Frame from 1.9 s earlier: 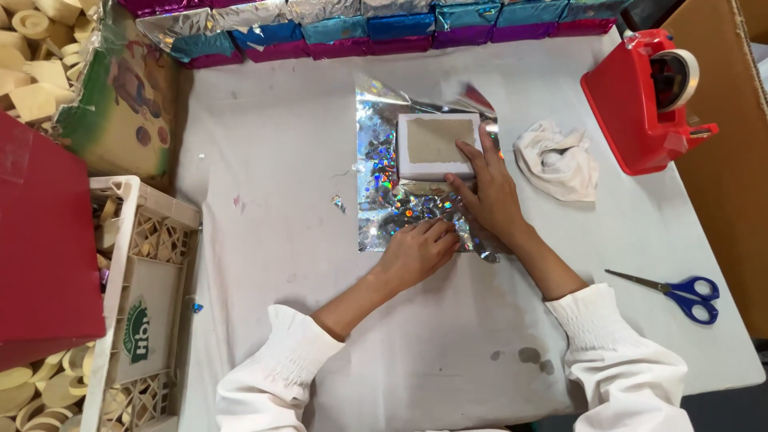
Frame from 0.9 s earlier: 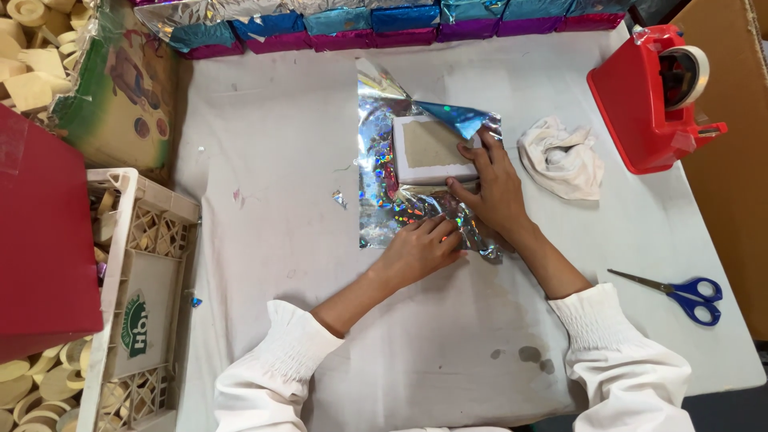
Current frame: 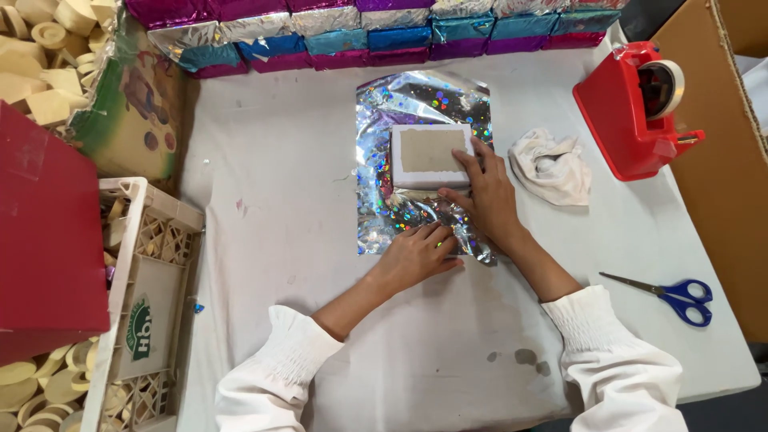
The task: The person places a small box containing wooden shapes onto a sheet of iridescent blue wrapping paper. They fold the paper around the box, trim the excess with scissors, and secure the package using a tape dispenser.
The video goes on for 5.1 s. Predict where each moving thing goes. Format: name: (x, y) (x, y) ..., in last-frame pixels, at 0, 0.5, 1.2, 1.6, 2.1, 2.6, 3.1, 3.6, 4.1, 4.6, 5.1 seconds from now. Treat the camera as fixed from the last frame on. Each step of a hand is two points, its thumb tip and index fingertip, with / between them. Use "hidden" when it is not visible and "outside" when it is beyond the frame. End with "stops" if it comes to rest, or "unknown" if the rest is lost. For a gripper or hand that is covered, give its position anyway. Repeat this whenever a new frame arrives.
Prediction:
small white cardboard box: (431, 155) (427, 153) (441, 135) (443, 129) (437, 126) (438, 126) (449, 126) (431, 130) (431, 127) (451, 126) (445, 140)
iridescent blue wrapping paper sheet: (418, 192) (415, 191) (441, 153) (436, 144) (431, 139) (433, 139) (436, 141) (430, 140) (429, 137) (439, 140) (436, 154)
left hand: (459, 263)/(447, 245) (449, 254)/(445, 242) (453, 197)/(438, 141) (411, 152)/(416, 115) (405, 149)/(409, 112) (405, 150)/(409, 118) (435, 152)/(438, 123) (462, 172)/(459, 147) (461, 170)/(459, 145) (449, 157)/(436, 112) (456, 174)/(432, 133)
right hand: (440, 191)/(455, 153) (445, 192)/(446, 147) (493, 152)/(480, 139) (501, 132)/(491, 120) (507, 110)/(507, 104) (491, 120)/(489, 113) (490, 121)/(492, 119) (487, 118)/(491, 117) (542, 75)/(550, 64) (601, 53)/(610, 48) (643, 90)/(650, 84)

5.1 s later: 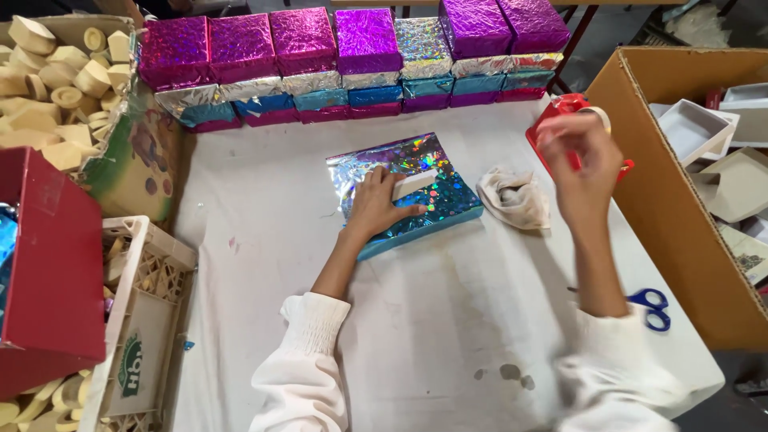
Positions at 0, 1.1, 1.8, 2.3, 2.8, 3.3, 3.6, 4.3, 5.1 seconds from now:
small white cardboard box: (413, 184) (417, 205) (419, 203) (420, 204) (433, 205) (376, 211) stops
iridescent blue wrapping paper sheet: (406, 196) (411, 216) (412, 213) (413, 215) (412, 215) (406, 214) stops
blue-handled scissors: (642, 306) (614, 321) (557, 154) (497, 194) (497, 198) (493, 195) (500, 213) (497, 220) (500, 220)
left hand: (424, 212)/(401, 178) (421, 236)/(409, 200) (421, 233)/(407, 196) (422, 236)/(408, 200) (448, 231)/(425, 182) (448, 223)/(440, 215) (447, 222)/(441, 213) (445, 227)/(438, 218) (444, 227)/(442, 219)
right hand: (553, 136)/(558, 132) (635, 341)/(637, 317) (551, 183)/(532, 179) (463, 219)/(481, 191) (460, 221)/(481, 188) (501, 222)/(498, 189) (523, 231)/(511, 204) (521, 231)/(514, 211) (525, 232)/(519, 213)

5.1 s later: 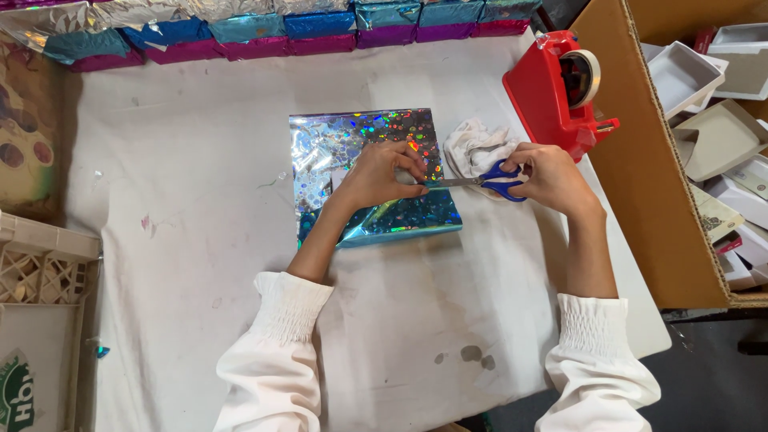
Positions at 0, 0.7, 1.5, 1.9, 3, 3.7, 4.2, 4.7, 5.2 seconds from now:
blue-handled scissors: (484, 181) (485, 180) (482, 186) (482, 186) (481, 187) (480, 189) (485, 188) (488, 183) (519, 144)
left hand: (420, 192)/(418, 182) (423, 192)/(433, 160) (416, 188)/(431, 145) (420, 189)/(430, 147) (419, 191)/(430, 153) (420, 191)/(428, 143) (419, 192)/(425, 151) stops
right hand: (510, 194)/(505, 172) (513, 193)/(509, 172) (500, 210)/(508, 183) (496, 214)/(507, 184) (509, 203)/(508, 185) (497, 214)/(510, 187) (515, 202)/(516, 183) (517, 199)/(523, 183) (519, 173)/(548, 148)

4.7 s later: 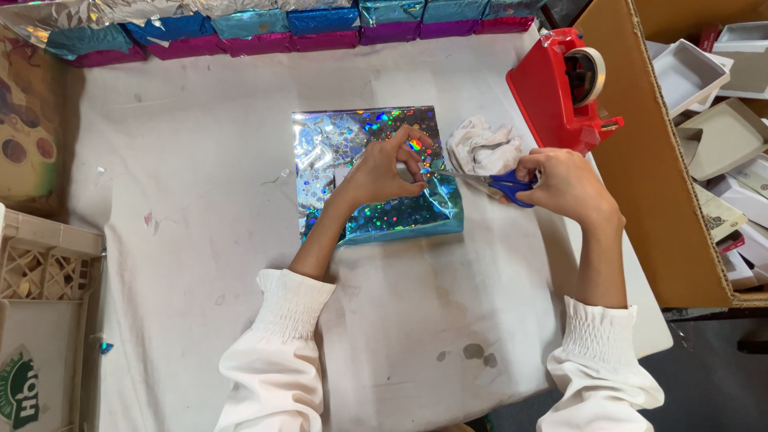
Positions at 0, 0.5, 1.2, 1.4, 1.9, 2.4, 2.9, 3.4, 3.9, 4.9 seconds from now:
small white cardboard box: (341, 175) (341, 175) (341, 175) (341, 175) (410, 172) (392, 171) (388, 172) (383, 174) (379, 178) (376, 179)
iridescent blue wrapping paper sheet: (376, 178) (377, 177) (378, 176) (379, 176) (388, 189) (379, 186) (373, 189) stops
blue-handled scissors: (492, 181) (523, 142) (555, 195) stops
left hand: (421, 188)/(427, 147) (419, 187)/(427, 147) (420, 184)/(424, 149) (421, 183)/(426, 148) (396, 163)/(387, 133) (391, 199)/(379, 164) (388, 202)/(376, 169) (382, 161)/(374, 137) (254, 70)/(188, 29) (380, 130)/(373, 113)
right hand: (520, 197)/(526, 181) (523, 171)/(553, 147) (581, 168)/(591, 161) (483, 199)/(483, 181) (427, 233)/(423, 209) (417, 213)/(411, 187) (411, 214)/(400, 191) stops

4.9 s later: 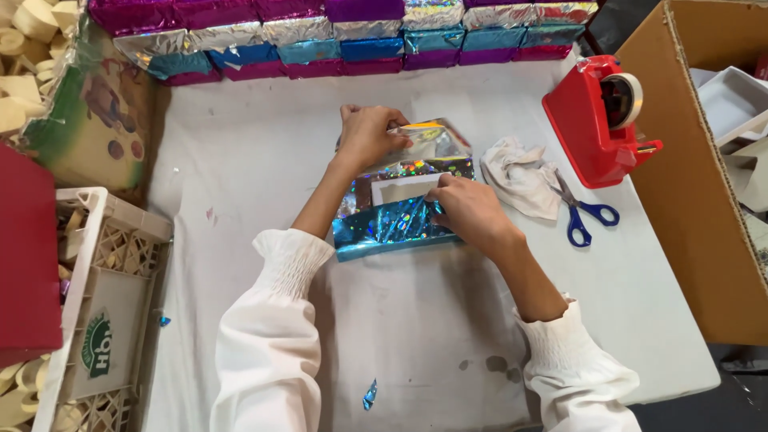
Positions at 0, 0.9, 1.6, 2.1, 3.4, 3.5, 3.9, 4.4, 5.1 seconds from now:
left hand: (410, 145)/(405, 129) (414, 203)/(417, 190) (421, 221)/(416, 216) (435, 240)/(416, 215) (425, 243)/(421, 212) (425, 242)/(419, 213) (416, 232)/(411, 203) (407, 224)/(405, 204) (410, 225)/(410, 198)
right hand: (435, 221)/(429, 201) (446, 216)/(432, 200) (453, 211)/(431, 190) (474, 216)/(469, 211) (453, 185)/(443, 176) (435, 204)/(421, 194) (441, 237)/(430, 201) (438, 228)/(429, 201) (440, 226)/(433, 204)

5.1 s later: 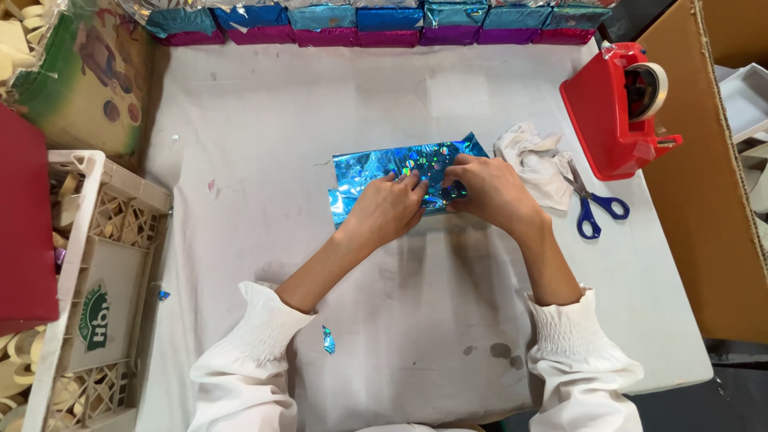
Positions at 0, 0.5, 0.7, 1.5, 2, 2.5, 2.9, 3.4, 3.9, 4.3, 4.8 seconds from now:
right hand: (453, 209)/(448, 186) (451, 215)/(445, 170) (462, 194)/(466, 158) (462, 230)/(449, 201) (713, 121)/(715, 116) (648, 146)/(669, 140) outside (751, 176)/(766, 171) (744, 179)/(763, 173) outside (743, 181)/outside

